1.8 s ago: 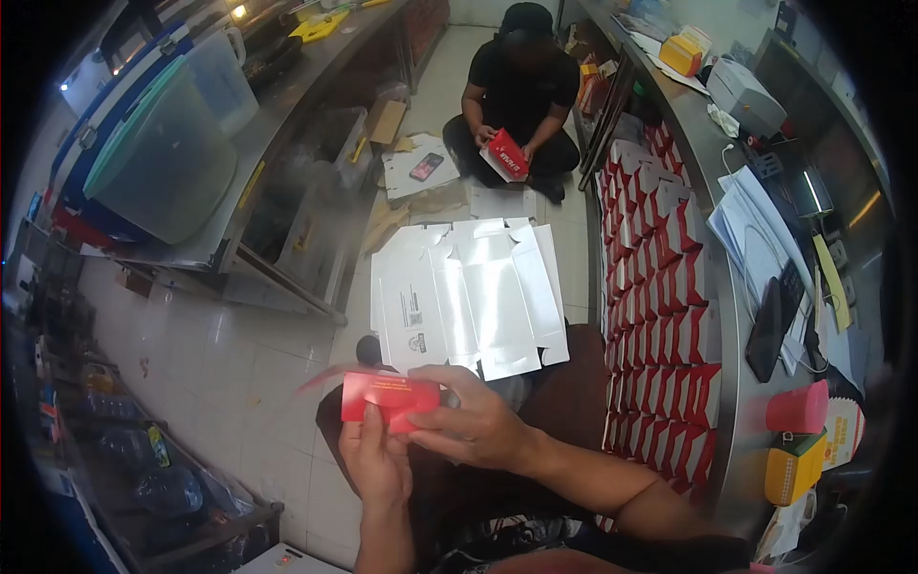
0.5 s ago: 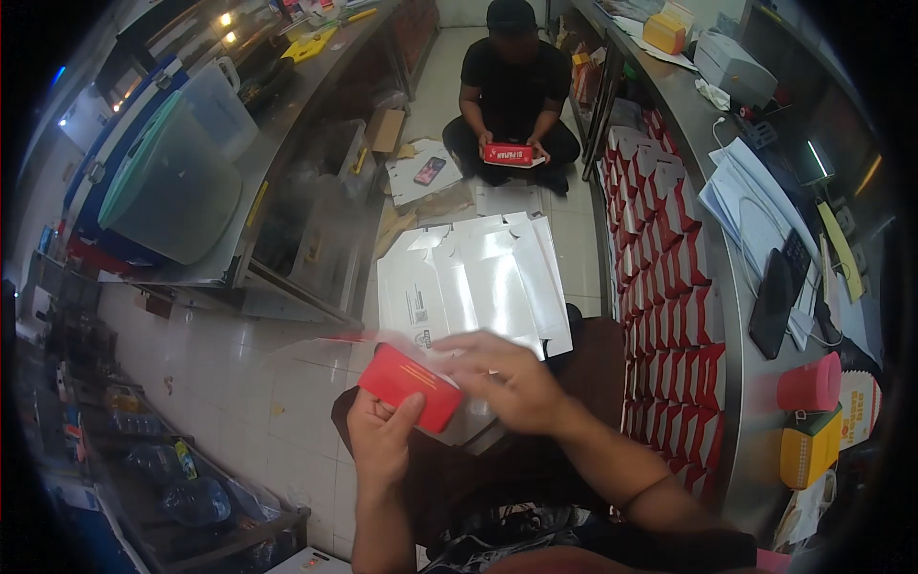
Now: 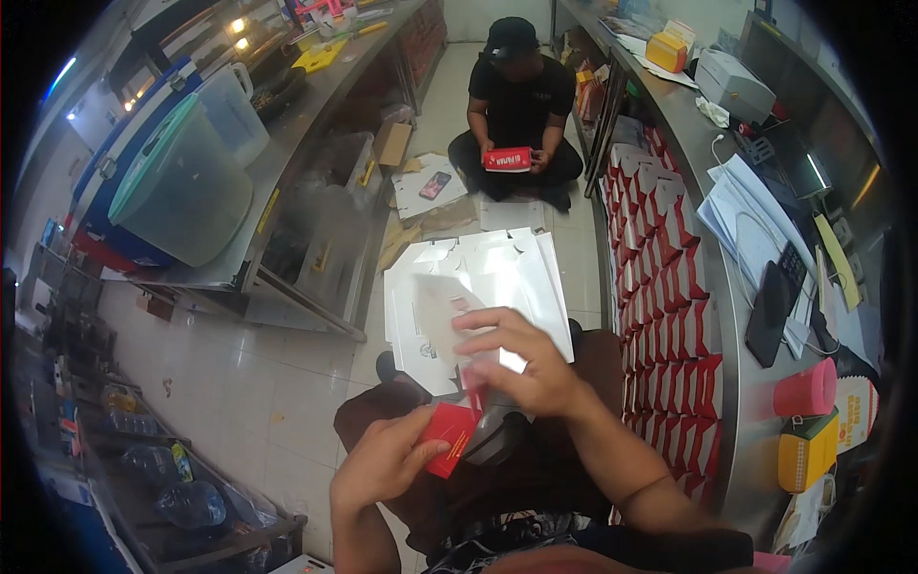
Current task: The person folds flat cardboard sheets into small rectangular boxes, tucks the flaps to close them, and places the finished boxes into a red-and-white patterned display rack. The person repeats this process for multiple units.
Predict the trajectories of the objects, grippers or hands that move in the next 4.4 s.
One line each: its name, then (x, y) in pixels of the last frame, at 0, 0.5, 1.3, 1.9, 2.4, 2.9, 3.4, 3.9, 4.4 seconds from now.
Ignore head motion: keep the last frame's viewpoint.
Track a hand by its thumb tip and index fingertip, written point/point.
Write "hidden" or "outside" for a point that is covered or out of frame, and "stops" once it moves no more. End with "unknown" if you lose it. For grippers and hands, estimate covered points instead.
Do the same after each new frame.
red and white cardboard box: (453, 387) (457, 373) (454, 296) (454, 276) (447, 315) (476, 342) (477, 357) (485, 363) (459, 294)
left hand: (449, 444)/(442, 426) (460, 419)/(417, 356) (439, 358)/(451, 322) (454, 318)/(460, 277) (440, 348)/(435, 297) (405, 374)/(408, 345) (429, 381)/(399, 357) (438, 376)/(401, 350) (368, 341)/(354, 319)
right hand: (480, 370)/(465, 355) (501, 341)/(518, 324) (475, 306)/(488, 271) (479, 269)/(480, 251) (485, 337)/(478, 304) (564, 297)/(528, 318) (553, 322)/(528, 329) (535, 339)/(519, 338) (522, 279)/(521, 261)

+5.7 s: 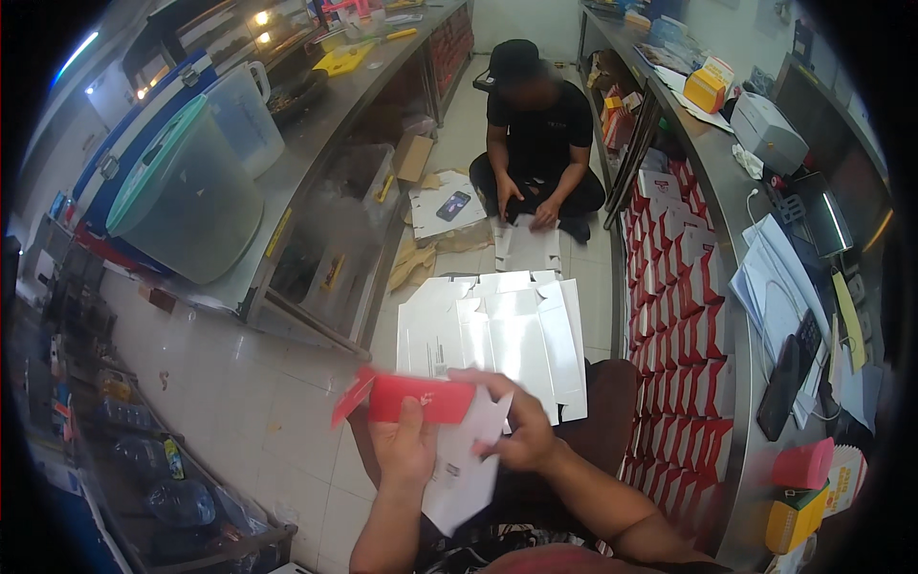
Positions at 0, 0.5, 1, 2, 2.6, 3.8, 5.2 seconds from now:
red and white cardboard box: (438, 423) (442, 389) (456, 397) (439, 421) (455, 368) (485, 394) (499, 437)
left hand: (409, 400)/(405, 369) (456, 386)/(463, 372) (435, 370)/(448, 359) (425, 452)/(439, 436) (420, 419)/(380, 390) (450, 427)/(437, 396) (399, 418)/(421, 410)
right hand: (469, 447)/(474, 368) (473, 397)/(482, 357) (483, 421)/(489, 399) (460, 445)/(465, 411) (454, 431)/(468, 416) (543, 366)/(565, 322) (595, 375)/(571, 379)

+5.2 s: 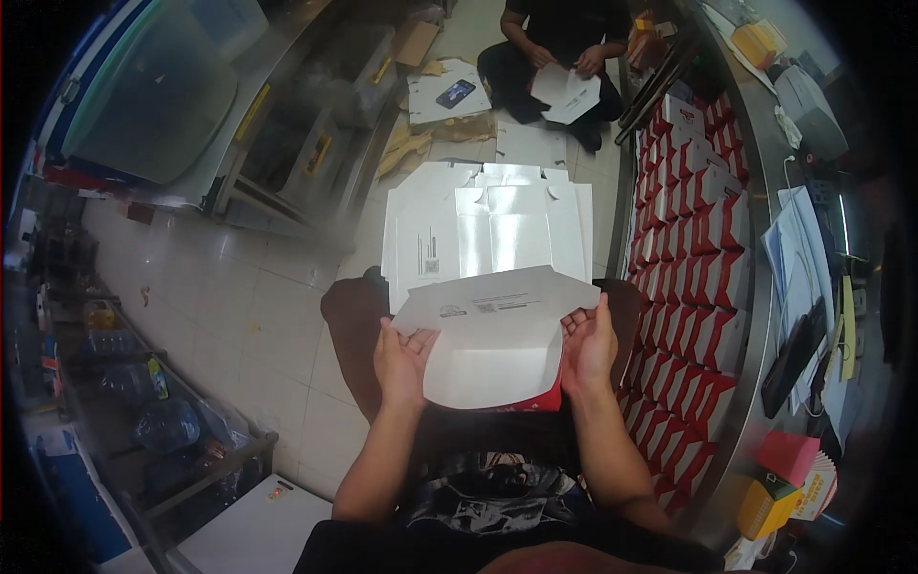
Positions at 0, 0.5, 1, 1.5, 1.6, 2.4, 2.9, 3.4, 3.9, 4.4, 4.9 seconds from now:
red and white cardboard box: (493, 349) (486, 351) (491, 365) (500, 321) (498, 316) (474, 298) (477, 292) (511, 295) (489, 297) stops
left hand: (383, 319)/(408, 311) (444, 335)/(445, 309) (438, 320)/(442, 295) (474, 360)/(449, 290) (477, 355)/(456, 293) (435, 308)/(424, 284) (445, 314)/(415, 279) (437, 308)/(433, 280) (419, 288)/(418, 263) (413, 295)/(427, 266) (423, 318)/(422, 259)
right hand: (605, 295)/(577, 294) (537, 318)/(522, 297) (534, 320)/(521, 317) (572, 282)/(565, 269) (594, 278)/(578, 268) (546, 295)/(542, 262) (541, 295)/(552, 252) (570, 276)/(556, 260) (546, 282)/(533, 267) (544, 287)/(531, 279) (543, 284)/(531, 276)

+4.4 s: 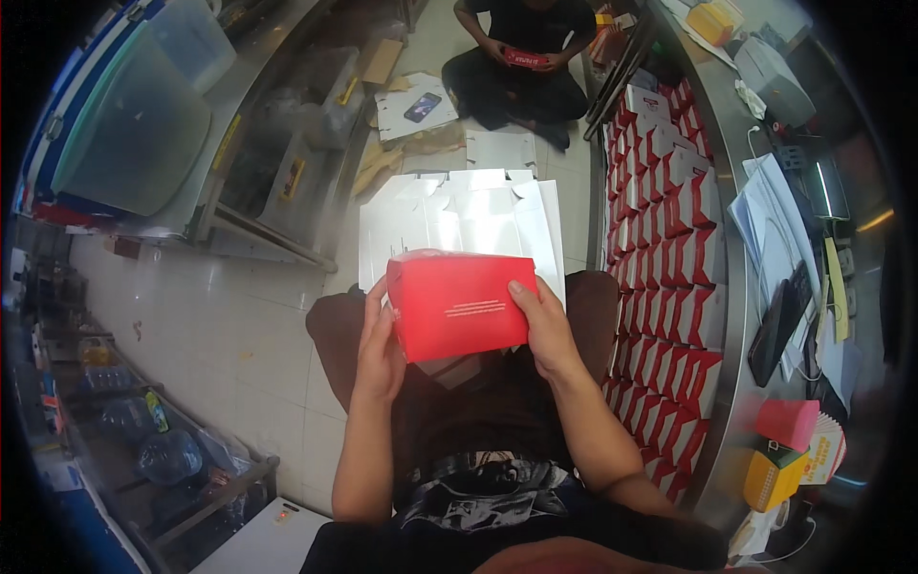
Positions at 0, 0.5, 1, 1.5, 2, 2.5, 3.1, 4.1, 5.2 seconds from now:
red and white cardboard box: (462, 304) (467, 300) (467, 300) (465, 291) (466, 322) (464, 328) (456, 327) (464, 263) (452, 272)
left hand: (387, 303)/(399, 275) (398, 324)/(394, 269) (396, 294)/(395, 271) (394, 294)/(399, 268) (409, 310)/(423, 283) (413, 326)/(415, 293) (370, 315)/(403, 296) (435, 311)/(421, 278) (411, 297)/(403, 275)
right hand: (514, 284)/(502, 278) (512, 280)/(502, 275) (516, 297)/(516, 263) (517, 296)/(518, 258) (519, 354)/(517, 287) (502, 338)/(503, 285) (493, 349)/(500, 281) (473, 354)/(480, 300) (574, 297)/(607, 279)

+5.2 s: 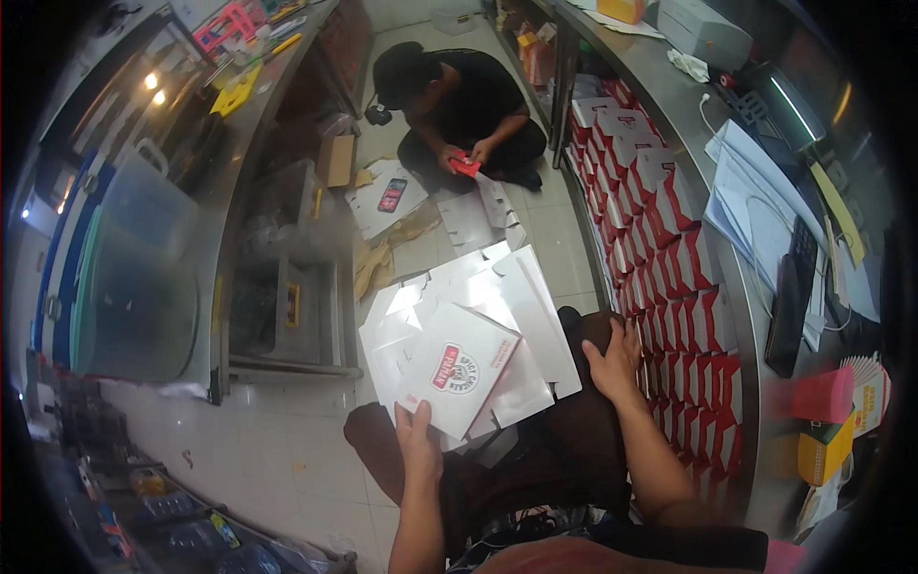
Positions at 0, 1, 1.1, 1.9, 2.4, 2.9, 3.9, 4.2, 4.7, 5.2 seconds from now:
red and white cardboard box: (459, 369) (628, 153) (626, 136) (622, 127) stops
red and white cardboard box: (459, 294) (459, 294) (459, 294) (459, 294) (462, 343) (466, 346) (410, 384) (408, 360) (423, 375) (418, 393)
left hand: (428, 405)/(416, 383) (630, 146)/(613, 144) (646, 157)/(630, 149) (502, 310)/(479, 276) (462, 312)/(433, 279) (465, 297)/(453, 286) (330, 430)/(347, 381) (369, 402)/(370, 365) (416, 386)/(420, 354) (411, 389)/(427, 370)
right hand: (584, 347)/(612, 317) (580, 330)/(609, 303) (582, 328)/(611, 302) (575, 323)/(601, 299) (576, 322)/(602, 296) (573, 322)/(600, 296) (463, 390)/(435, 371) (458, 423)/(436, 410) (474, 413)/(460, 372) (483, 429)/(475, 415)

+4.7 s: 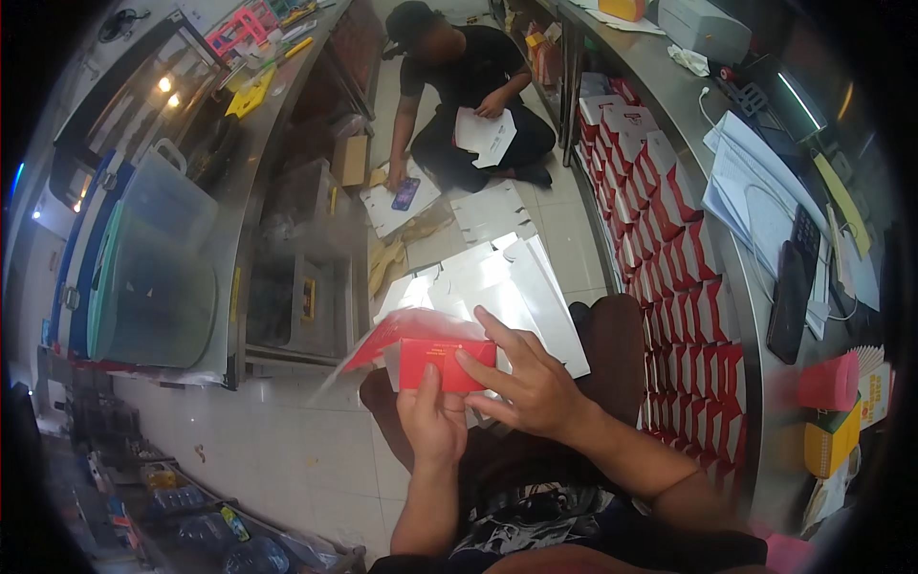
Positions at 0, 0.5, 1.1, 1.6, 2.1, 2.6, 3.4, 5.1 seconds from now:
red and white cardboard box: (430, 356) (425, 373) (421, 363) (496, 406) (501, 382) (501, 366) (481, 353) (521, 322)
left hand: (424, 368)/(428, 338) (419, 371)/(435, 353) (423, 364)/(438, 346) (506, 436)/(502, 409) (516, 452)/(509, 413) (501, 408)/(495, 361) (482, 399)/(493, 374) (382, 393)/(370, 361)
right hand: (479, 395)/(465, 353) (487, 410)/(478, 395) (466, 394)/(467, 373) (525, 366)/(506, 345) (530, 403)/(512, 366) (552, 349)/(559, 302) (514, 354)/(521, 325) (586, 298)/(586, 295)

